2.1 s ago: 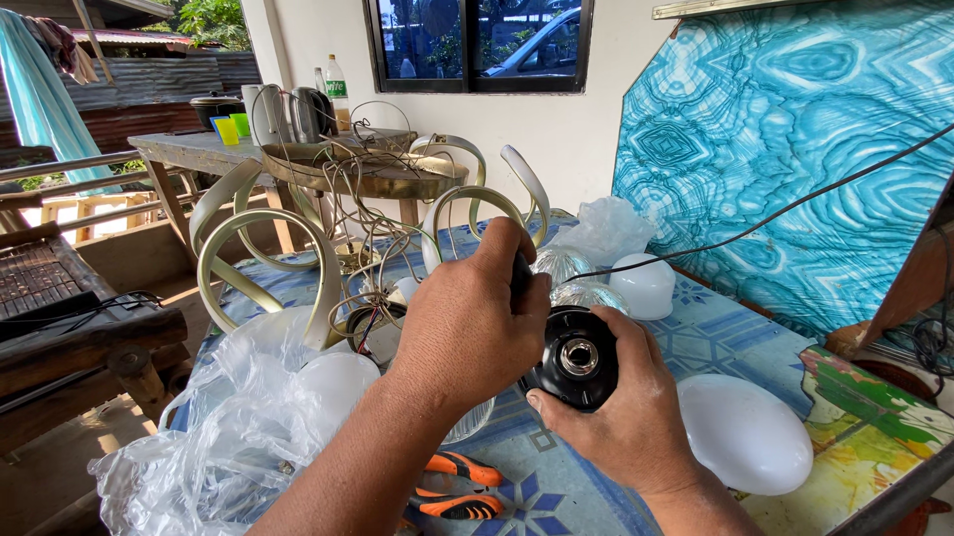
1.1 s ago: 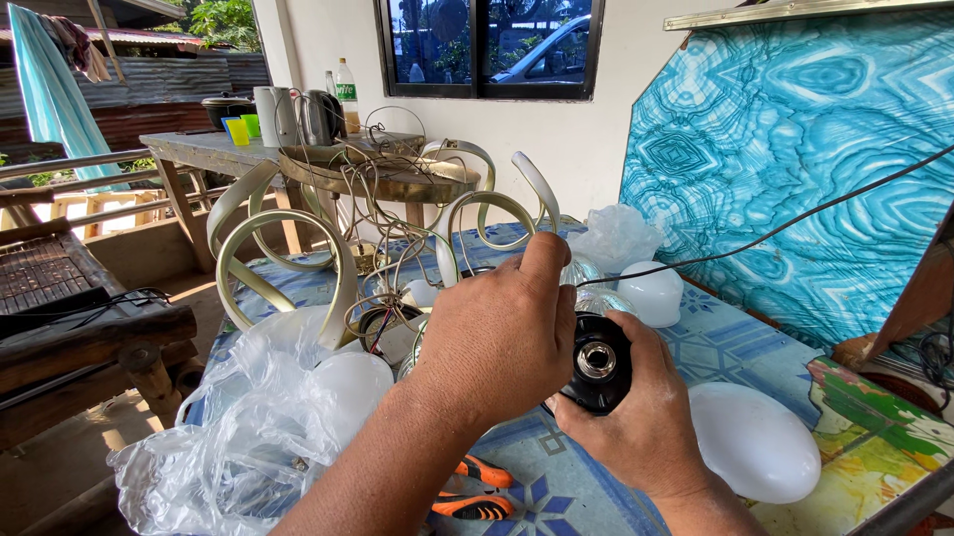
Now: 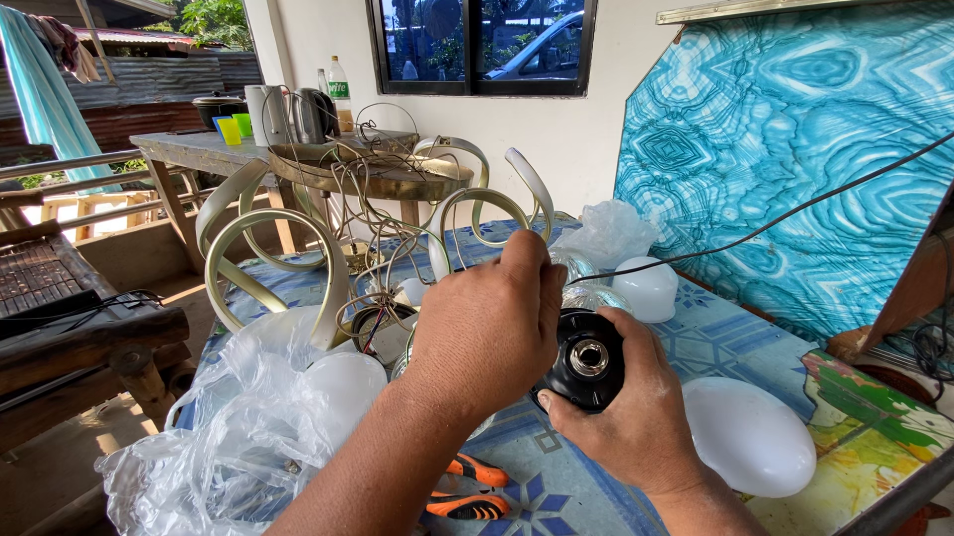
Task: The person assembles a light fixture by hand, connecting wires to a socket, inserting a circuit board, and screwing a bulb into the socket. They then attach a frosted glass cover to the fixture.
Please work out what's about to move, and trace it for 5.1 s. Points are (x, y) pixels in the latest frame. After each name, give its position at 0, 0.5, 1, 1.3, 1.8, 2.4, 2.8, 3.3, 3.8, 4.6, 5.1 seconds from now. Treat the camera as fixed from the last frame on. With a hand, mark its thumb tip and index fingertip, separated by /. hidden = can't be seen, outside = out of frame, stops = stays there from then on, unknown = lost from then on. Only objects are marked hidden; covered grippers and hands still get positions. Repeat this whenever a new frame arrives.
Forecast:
black-handled screwdriver: (532, 286) (530, 284) (528, 282) (544, 305) (530, 282) (544, 292) hidden hidden hidden (526, 290) (538, 298)
left hand: (561, 273)/(530, 276) (560, 289)/(541, 278) (577, 268)/(533, 306) (557, 311)/(538, 294) (570, 284)/(519, 283) (582, 294)/(529, 300) (569, 294)/(531, 298) (572, 313)/(548, 274) (565, 304)/(542, 259) (565, 272)/(523, 303) (576, 284)/(526, 290)
right hand: (551, 400)/(604, 314) (546, 400)/(599, 316) (539, 403)/(599, 314) (547, 396)/(597, 316) (541, 403)/(596, 315) (541, 403)/(593, 315) (541, 404)/(593, 318) (537, 411)/(583, 318) stops

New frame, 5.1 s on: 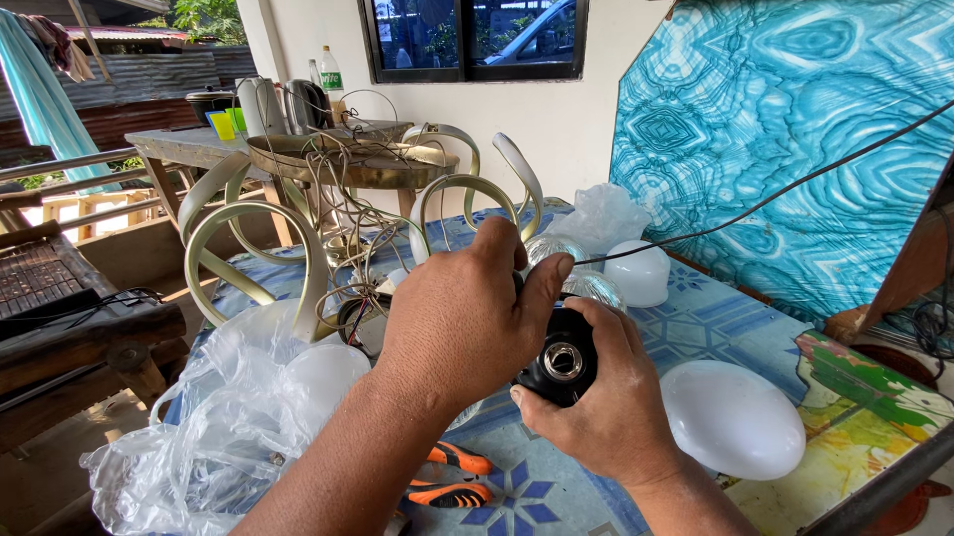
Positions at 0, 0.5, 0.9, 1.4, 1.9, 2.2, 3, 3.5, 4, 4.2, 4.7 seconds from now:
black LED bulb housing with screw base: (562, 356) (564, 352) (574, 349) (562, 345) (577, 332) (578, 330) (548, 337) (551, 318) (517, 326) (516, 331) (484, 315)
frosted white dome cover: (730, 420) (730, 420) (730, 420) (730, 420) (730, 420) (730, 420) (730, 420) (730, 420) (709, 415) (680, 395) (620, 321)
black-handled screwdriver: (517, 284) (508, 288) (501, 291) (493, 295) (513, 353) hidden hidden hidden hidden hidden hidden
left hand: (555, 268)/(505, 277) (542, 309)/(530, 264) (554, 297)/(543, 286) (527, 283)/(505, 277) (498, 398)/(496, 347) (509, 424)/(508, 365) (541, 413)/(511, 366) (584, 348)/(541, 298) (504, 307)/(519, 310) (499, 305)/(513, 308) (459, 293)/(504, 294)
right hand: (521, 392)/(568, 304) (526, 388)/(568, 304) (529, 384)/(567, 301) (533, 365)/(581, 286) (563, 332)/(618, 264) (560, 322)/(623, 239) (519, 352)/(548, 239) (517, 342)/(555, 216) (660, 446)/(672, 348) (638, 408)/(664, 329) (635, 310)/(643, 254)

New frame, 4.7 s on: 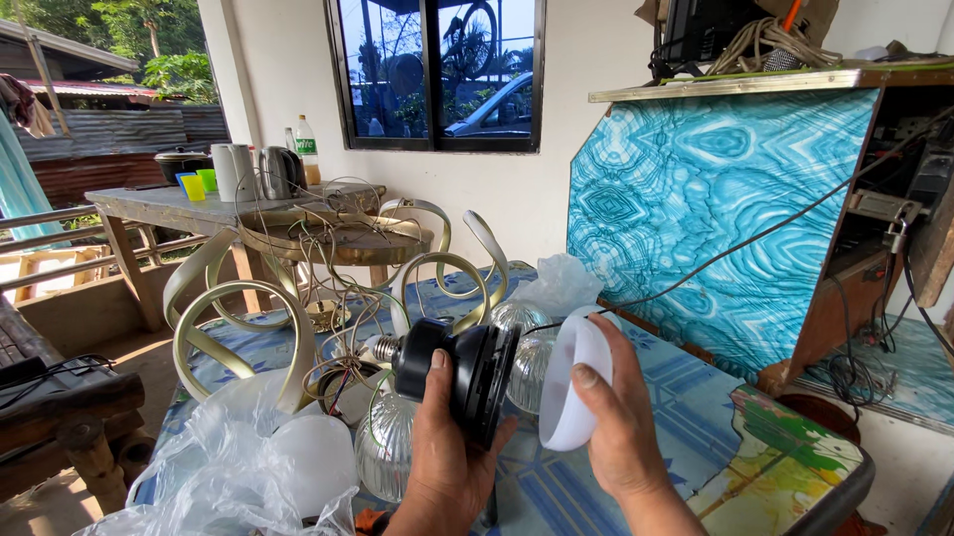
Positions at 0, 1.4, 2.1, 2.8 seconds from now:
black LED bulb housing with screw base: (456, 375) (474, 383) (476, 366) (484, 331)
frosted white dome cover: (574, 380) (541, 394) (534, 392) (550, 364)
left hand: (434, 356)/(474, 354) (448, 356)/(499, 361) (454, 339)/(477, 342) (481, 318)/(470, 297)
right hand: (586, 370)/(592, 318) (513, 440)/(573, 339) (551, 371)/(566, 325) (573, 356)/(550, 312)

